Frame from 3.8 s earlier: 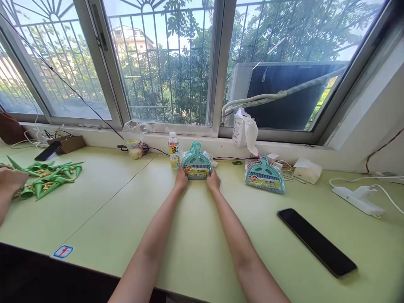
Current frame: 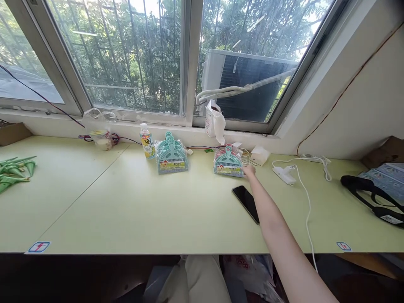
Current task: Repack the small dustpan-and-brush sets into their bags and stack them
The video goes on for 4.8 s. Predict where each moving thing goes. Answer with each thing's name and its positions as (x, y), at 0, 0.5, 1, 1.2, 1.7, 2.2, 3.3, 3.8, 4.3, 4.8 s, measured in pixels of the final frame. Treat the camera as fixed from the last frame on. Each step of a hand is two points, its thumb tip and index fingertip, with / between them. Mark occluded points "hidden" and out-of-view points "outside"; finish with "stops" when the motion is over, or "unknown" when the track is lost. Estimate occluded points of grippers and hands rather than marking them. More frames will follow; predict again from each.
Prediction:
teal dustpan: (229, 163) (234, 167) (198, 179) (197, 178) (196, 174) (192, 181) (190, 177) (191, 178) (191, 178) (194, 181)
small teal brush: (229, 162) (234, 165) (198, 176) (196, 175) (195, 172) (192, 180) (190, 176) (191, 177) (191, 177) (193, 180)
colorful paper label: (229, 169) (236, 173) (200, 187) (198, 185) (202, 177) (206, 182) (219, 180) (227, 181) stops
clear plastic bag: (229, 164) (234, 168) (198, 180) (196, 179) (194, 173) (136, 167) (120, 189) stops
black smartphone: (247, 203) (247, 203) (247, 203) (247, 203) (247, 203) (247, 203) (247, 203) (251, 200) (276, 197) (276, 197)
right hand: (241, 168)/(242, 169) (249, 167)/(249, 165) (213, 174)/(215, 174) (209, 178)/(211, 175) (205, 178)/(207, 178) (205, 181)/(206, 175) (215, 181)/(213, 181) (238, 195)/(248, 186) (266, 192)/(274, 187) (192, 176)/(192, 173)

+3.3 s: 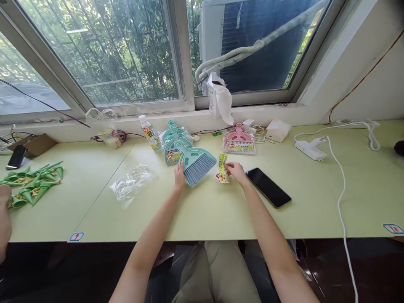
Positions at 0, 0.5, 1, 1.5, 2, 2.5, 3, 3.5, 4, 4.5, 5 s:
teal dustpan: (196, 165) (197, 166) (197, 166) (200, 169) (199, 166) (199, 178) (197, 181) (197, 181) (202, 182) (220, 184) (217, 182)
small teal brush: (196, 164) (197, 165) (197, 165) (199, 168) (211, 171) (249, 180) (249, 178) (249, 178) (247, 180) (221, 182) (218, 182)
black smartphone: (268, 188) (267, 183) (298, 177) stops
left hand: (183, 160)/(186, 159) (184, 160)/(187, 160) (185, 161)/(189, 161) (192, 166)/(193, 160) (188, 163)/(189, 155) (187, 167)/(188, 171) (177, 163)/(179, 166) (170, 161)/(173, 164) (189, 170)/(187, 176) (206, 178)/(204, 182) (198, 173)/(204, 168)
right hand: (224, 166)/(222, 167) (251, 178)/(262, 168) (284, 172)/(295, 165) (198, 164)/(197, 161) (206, 163)/(209, 163) (243, 171)/(248, 169) (259, 157)/(258, 159) (263, 159)/(263, 161) (242, 170)/(248, 168) (217, 173)/(219, 172) (209, 175)/(212, 173)

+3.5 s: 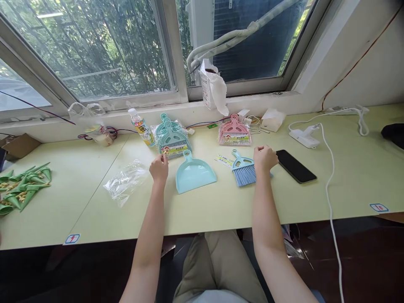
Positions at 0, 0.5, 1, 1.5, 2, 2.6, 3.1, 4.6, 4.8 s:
teal dustpan: (194, 175) (199, 176) (218, 177) (214, 175) (212, 175) (191, 155) (192, 156) (198, 158) (201, 156)
small teal brush: (245, 169) (244, 171) (218, 175) (215, 175) (212, 175) (191, 154) (192, 155) (196, 157) (199, 154)
colorful paper label: (224, 161) (224, 161) (224, 161) (224, 161) (224, 161) (219, 158) (222, 169) (204, 162) (207, 159)
clear plastic bag: (126, 182) (126, 182) (126, 182) (126, 182) (126, 182) (126, 182) (126, 182) (130, 181) (134, 181)
left hand: (165, 156)/(168, 159) (186, 164)/(183, 171) (203, 171)/(201, 176) (195, 167)/(200, 162) (192, 165)/(196, 156) (188, 158)/(186, 155) (191, 163)/(186, 157) (135, 192)/(137, 191) (138, 189)/(139, 190)
right hand: (259, 150)/(259, 151) (239, 162)/(244, 159) (214, 166)/(216, 165) (206, 168)/(209, 167) (204, 167)/(207, 166) (222, 160)/(224, 155) (219, 164)/(222, 161) (205, 162)/(206, 157) (207, 160)/(209, 156)

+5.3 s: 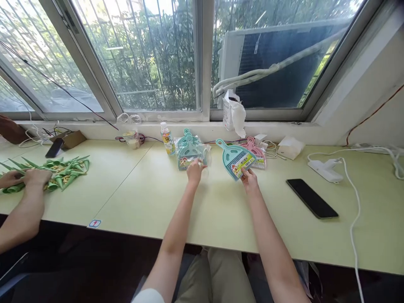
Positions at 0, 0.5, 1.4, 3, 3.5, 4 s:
teal dustpan: (237, 160) (227, 170) (218, 165) (225, 159) (216, 164) (210, 170)
small teal brush: (235, 157) (225, 169) (217, 163) (224, 158) (215, 161) (208, 164)
colorful paper label: (243, 165) (234, 170) (225, 167) (229, 166) (223, 165) (219, 168)
clear plastic bag: (195, 156) (194, 156) (198, 156) (223, 157) (214, 163) (205, 169)
left hand: (205, 163)/(201, 161) (202, 165)/(199, 160) (204, 163)/(192, 154) unknown
right hand: (241, 167)/(242, 164) (237, 174)/(236, 169) (225, 170)/(226, 167) (228, 167)/(232, 166) (219, 171)/(222, 168) (214, 174)/(216, 171)

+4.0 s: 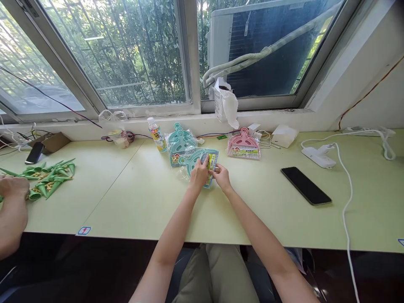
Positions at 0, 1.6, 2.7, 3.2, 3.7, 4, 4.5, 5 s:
teal dustpan: (203, 166) (220, 154) (206, 157) (212, 160) (212, 160) (214, 158) (192, 167) (184, 154)
small teal brush: (201, 160) (220, 152) (206, 155) (211, 158) (212, 158) (214, 156) (191, 164) (184, 153)
colorful paper label: (211, 164) (226, 160) (209, 164) (214, 168) (214, 168) (215, 166) (192, 176) (184, 164)
clear plastic bag: (198, 166) (219, 154) (206, 157) (212, 161) (212, 161) (214, 159) (192, 168) (184, 155)
left hand: (205, 168)/(207, 156) (211, 162)/(205, 157) (197, 164)/(196, 160) (206, 173)/(204, 171) (206, 170)/(204, 163) (207, 167)/(206, 161) (182, 177)/(181, 178) (175, 167)/(172, 166)
right hand: (208, 170)/(210, 167) (223, 162)/(227, 161) (226, 162)/(224, 159) (229, 159)/(228, 160) (227, 162)/(231, 155) (228, 162)/(229, 159) (206, 178)/(204, 172) (200, 165)/(199, 162)

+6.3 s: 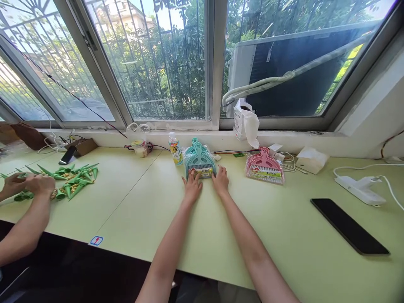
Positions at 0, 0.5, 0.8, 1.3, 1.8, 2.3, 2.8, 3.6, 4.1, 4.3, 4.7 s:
clear plastic bag: (200, 164) (202, 163) (203, 172) stops
bagged pink dustpan set: (264, 167) (264, 167) (264, 167) (264, 166) (261, 166) (258, 168) (218, 176) (224, 177) (228, 179) (233, 173) (240, 172)
left hand: (200, 183)/(200, 173) (201, 182)/(201, 172) (201, 182)/(201, 172) (201, 180)/(206, 172) (202, 181)/(207, 174) (205, 178)/(210, 174) (213, 176)/(212, 170) (214, 177)/(211, 167) (201, 171)/(206, 168) (217, 178)/(221, 177) (236, 198)/(235, 195)
right hand: (214, 173)/(215, 167) (213, 176)/(210, 170) (236, 171)/(238, 164) (279, 182)/(285, 179) (276, 181)/(278, 180) (271, 179)/(276, 179) (235, 186)/(234, 179) (236, 186)/(237, 185) (241, 186)/(244, 179) (245, 184)/(249, 178) (251, 183)/(257, 179)

